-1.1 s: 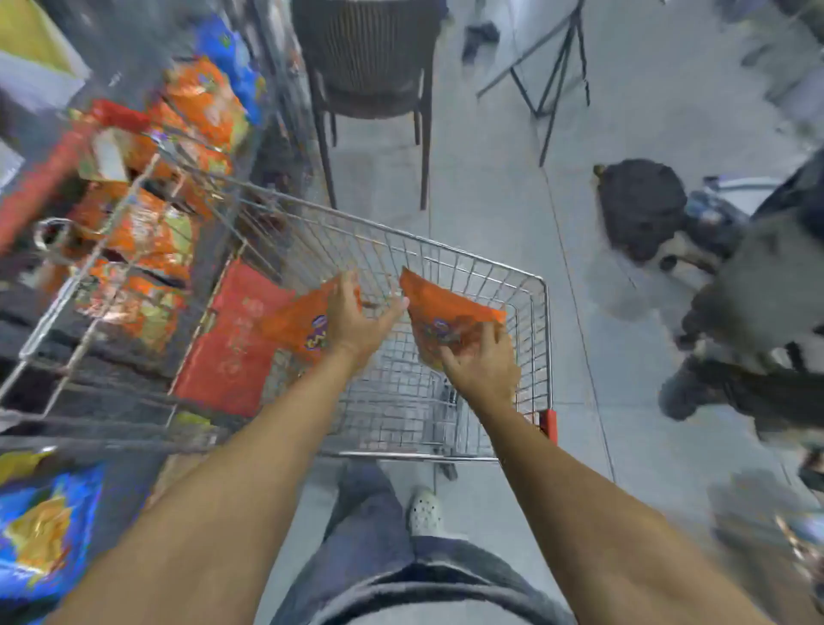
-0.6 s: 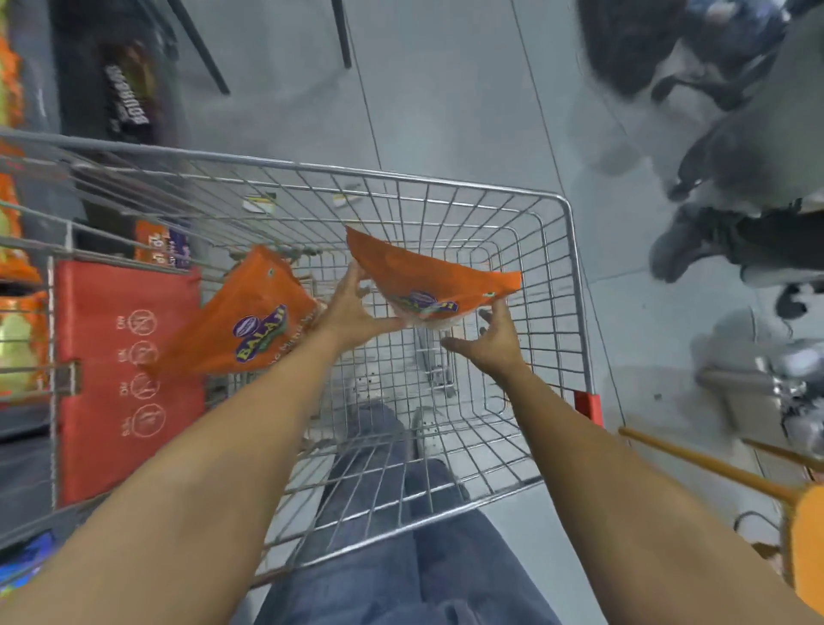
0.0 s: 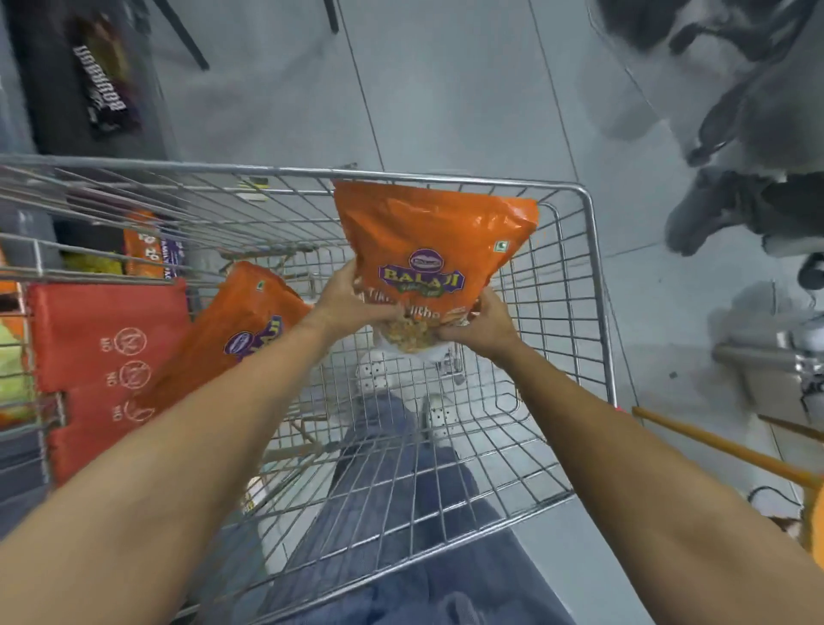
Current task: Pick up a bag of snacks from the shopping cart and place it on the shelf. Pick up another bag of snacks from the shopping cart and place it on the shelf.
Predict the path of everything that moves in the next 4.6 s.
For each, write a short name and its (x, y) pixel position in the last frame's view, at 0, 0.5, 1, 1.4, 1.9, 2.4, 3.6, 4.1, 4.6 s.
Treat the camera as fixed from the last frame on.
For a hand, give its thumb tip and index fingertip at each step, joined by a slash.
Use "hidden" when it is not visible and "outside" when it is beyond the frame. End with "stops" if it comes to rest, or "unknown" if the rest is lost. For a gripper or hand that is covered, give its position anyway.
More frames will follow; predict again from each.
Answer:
orange Balaji Tikha Mitha Mix bag: (425, 264) (240, 268) hidden hidden hidden hidden hidden hidden hidden
orange Balaji Tikha Mitha Mix bag: (238, 332) (238, 332) (238, 332) (238, 332) (238, 332) (238, 332) (238, 332) (238, 332) (286, 337)
left hand: (409, 310)/(386, 263) (284, 382)/(212, 282) unknown
right hand: (431, 337)/(449, 296) (348, 353)/(334, 237) unknown

